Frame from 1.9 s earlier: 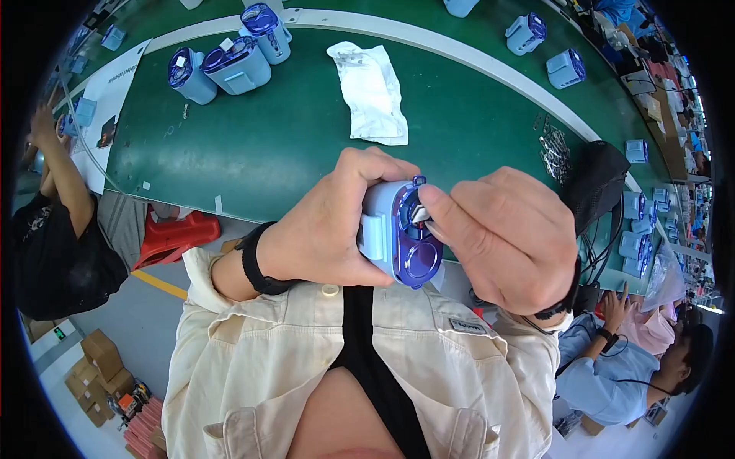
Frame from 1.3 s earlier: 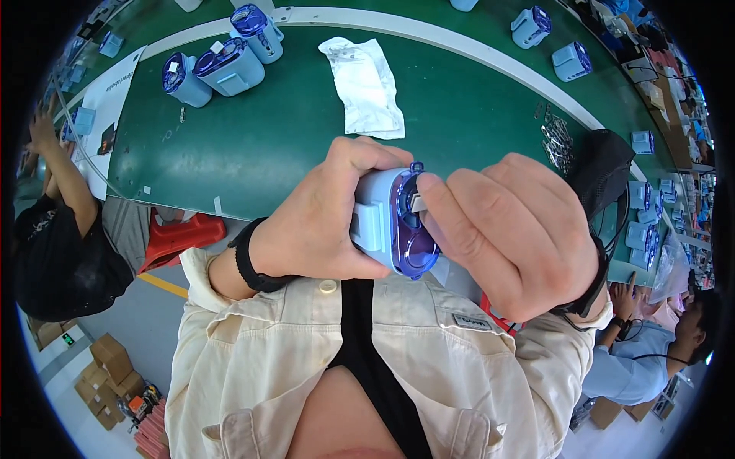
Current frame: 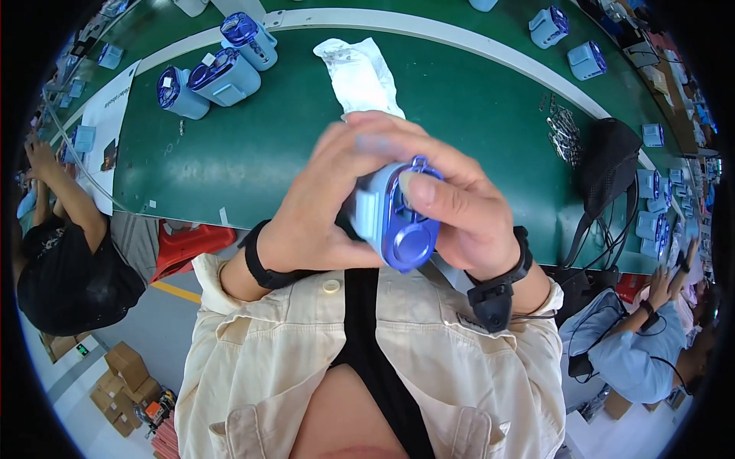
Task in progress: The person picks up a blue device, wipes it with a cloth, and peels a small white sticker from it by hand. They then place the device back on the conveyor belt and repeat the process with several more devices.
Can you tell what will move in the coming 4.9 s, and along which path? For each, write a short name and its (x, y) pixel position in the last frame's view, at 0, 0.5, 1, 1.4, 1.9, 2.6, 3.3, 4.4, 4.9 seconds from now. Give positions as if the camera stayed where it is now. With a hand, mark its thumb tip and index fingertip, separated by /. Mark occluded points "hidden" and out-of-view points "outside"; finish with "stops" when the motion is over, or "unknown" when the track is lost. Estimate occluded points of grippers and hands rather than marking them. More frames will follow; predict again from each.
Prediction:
light blue device with purple top: (396, 215) (319, 215) (293, 209) (307, 194) (313, 203) (325, 205) (335, 198) hidden outside
light blue device with purple top: hidden hidden hidden hidden hidden hidden outside outside (304, 166)
left hand: (400, 251)/(406, 160) (410, 219)/(378, 139) (395, 216)/(372, 128) (384, 206)/(357, 122) (384, 224)/(365, 134) (388, 235)/(368, 144) (385, 244)/(370, 140) (363, 157)/(321, 84) (355, 249)/(356, 89)
right hand: (411, 203)/(351, 154) (411, 166)/(341, 119) (380, 159)/(353, 96) (408, 164)/(389, 139) (406, 177)/(383, 154) (367, 190)/(329, 123) (374, 181)/(332, 120) outside (400, 190)/(336, 75)

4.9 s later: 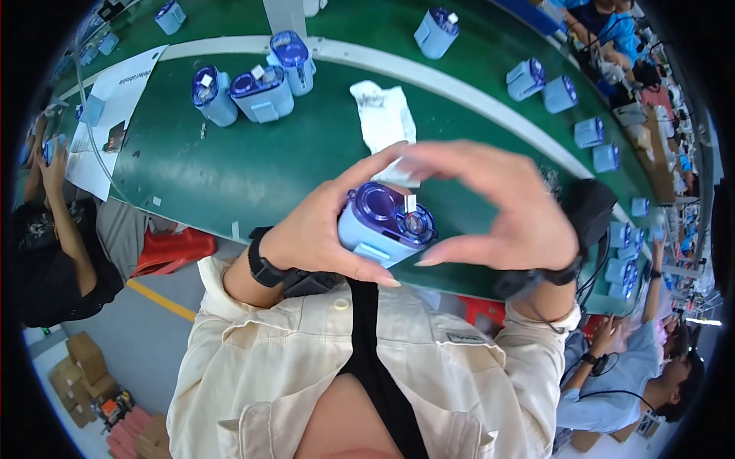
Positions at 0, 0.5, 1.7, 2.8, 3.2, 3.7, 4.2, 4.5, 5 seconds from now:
light blue device with purple top: (386, 224) (397, 236) (426, 260) (419, 261) (408, 244) (401, 156) (466, 54) stops
light blue device with purple top: (436, 32) (436, 32) (436, 32) (436, 32) (436, 32) (436, 32) (493, 66) (515, 83) (406, 240)
left hand: (387, 289)/(402, 150) (399, 255)/(391, 185) (404, 243)/(413, 225) (433, 273)/(403, 155) (431, 265)/(388, 145) (419, 225)/(345, 115) (408, 213)/(368, 125) (400, 222)/(373, 152) (411, 282)/(412, 161)
right hand: (436, 247)/(412, 147) (428, 234)/(435, 223) (433, 243)/(395, 202) (428, 267)/(394, 208) (431, 238)/(392, 181) (420, 130)/(389, 108) (481, 30)/(502, 14) (510, 80)/(541, 69) (443, 261)/(437, 187)

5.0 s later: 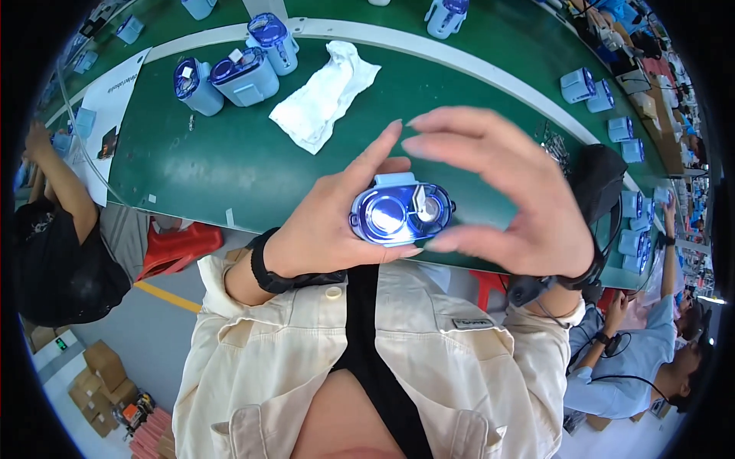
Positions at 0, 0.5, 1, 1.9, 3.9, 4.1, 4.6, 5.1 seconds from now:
light blue device with purple top: (400, 212) (390, 197) (388, 185) (396, 211) (538, 62) (565, 68) (564, 75) (564, 75)
left hand: (409, 257)/(399, 126) (410, 227)/(375, 124) (389, 188)/(364, 126) (404, 206)/(374, 153) (416, 195)/(357, 94) (412, 184)/(349, 87) (403, 175)/(338, 90) (388, 153)/(326, 96)
right hand: (438, 231)/(420, 145) (424, 189)/(434, 182) (416, 180)/(426, 162) (412, 189)/(376, 140) (505, 95)/(540, 48) (554, 69)/(573, 59) (454, 13)/outside (303, 35)/outside

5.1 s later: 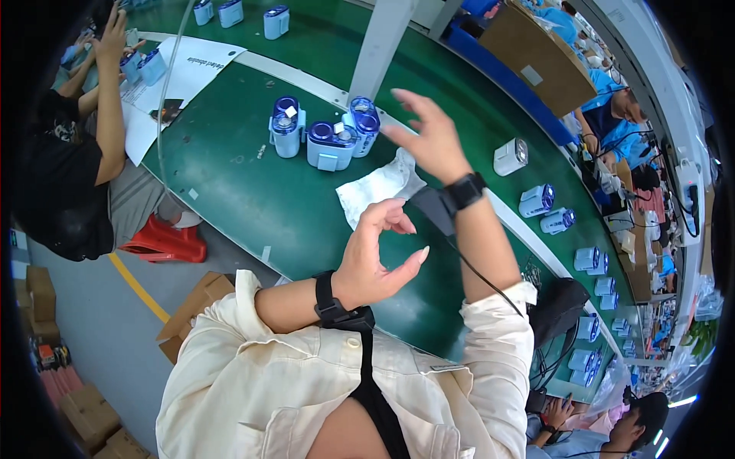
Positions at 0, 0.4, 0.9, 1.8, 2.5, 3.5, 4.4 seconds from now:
light blue device with purple top: (362, 125) (394, 136) (419, 273) (422, 297) (408, 276) (409, 301) (413, 308)
left hand: (421, 258)/(402, 201) (413, 256)/(391, 207) (420, 317)/(432, 240) (398, 307)/(434, 259) (411, 324)/(419, 245) (406, 335)/(427, 268) (410, 340)/(431, 270)
right hand: (389, 131)/(397, 90) (396, 156)/(403, 100) (450, 307)/(453, 233) (441, 306)/(447, 262) (440, 299)/(459, 274) (445, 305)/(452, 283) (446, 306)/(456, 291)

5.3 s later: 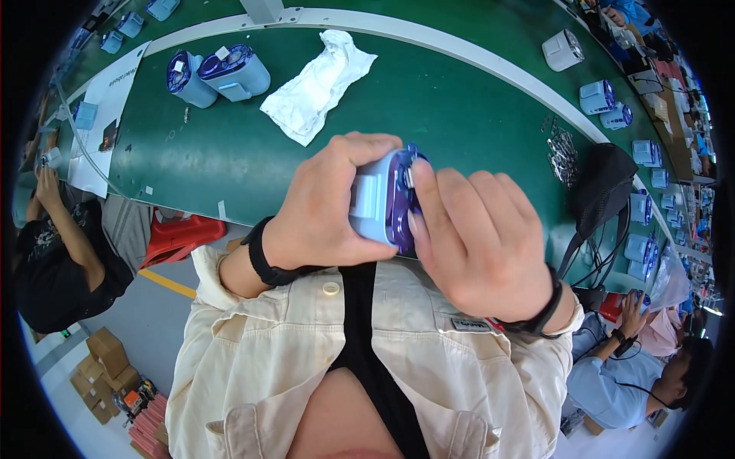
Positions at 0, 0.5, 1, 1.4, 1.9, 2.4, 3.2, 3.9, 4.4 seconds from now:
light blue device with purple top: (388, 200) (394, 239) (389, 236) (393, 227) (413, 162) (511, 37) (527, 36) stops
light blue device with purple top: (234, 72) (234, 72) (234, 72) (234, 72) (234, 72) (234, 72) (236, 74) (338, 227) (361, 193)
left hand: (399, 235)/(385, 148) (396, 292)/(405, 190) (399, 280)/(405, 183) (397, 274)/(393, 178) (415, 200)/(388, 118) (359, 145)/(299, 91) (335, 158)/(289, 119) (350, 288)/(365, 165) (403, 226)/(322, 142)
right hand: (424, 229)/(417, 189) (413, 230)/(395, 162) (426, 210)/(371, 156) (415, 205)/(369, 160) (389, 211)/(408, 89) (495, 19)/(515, 14) (251, 84)/(252, 49) (391, 234)/(355, 180) (396, 170)/(394, 154)

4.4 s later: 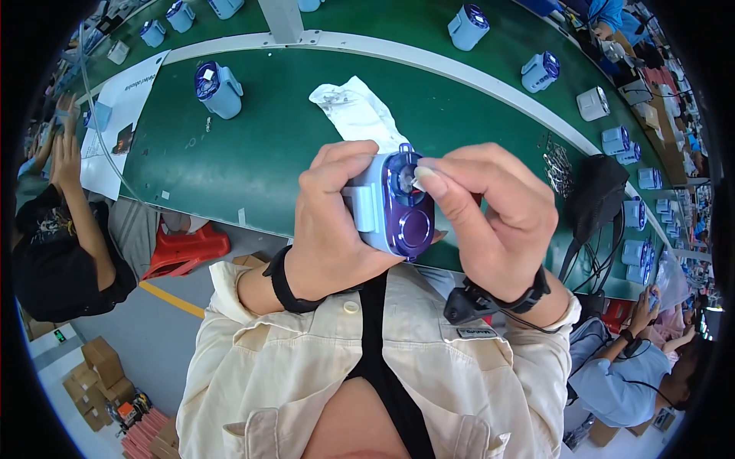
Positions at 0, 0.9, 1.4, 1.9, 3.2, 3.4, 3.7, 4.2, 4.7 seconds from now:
light blue device with purple top: (393, 204) (403, 231) (395, 224) (399, 217) (389, 109) (433, 9) (444, 16) stops
light blue device with purple top: (217, 90) (217, 90) (217, 90) (217, 90) (217, 90) (217, 90) (217, 90) (230, 119) (335, 147)
left hand: (425, 237)/(361, 156) (410, 256)/(420, 182) (414, 267)/(386, 180) (416, 244)/(392, 174) (418, 198)/(364, 110) (372, 173)/(295, 101) (268, 144)/(188, 131) (234, 163)/(167, 135) (349, 161)/(307, 91)
right hand: (428, 183)/(427, 169) (427, 226)/(398, 163) (424, 214)/(387, 173) (426, 215)/(388, 175) (389, 155)/(385, 78) (431, 26)/outside (433, 9)/outside (246, 131)/(218, 94) (380, 151)/(380, 111)

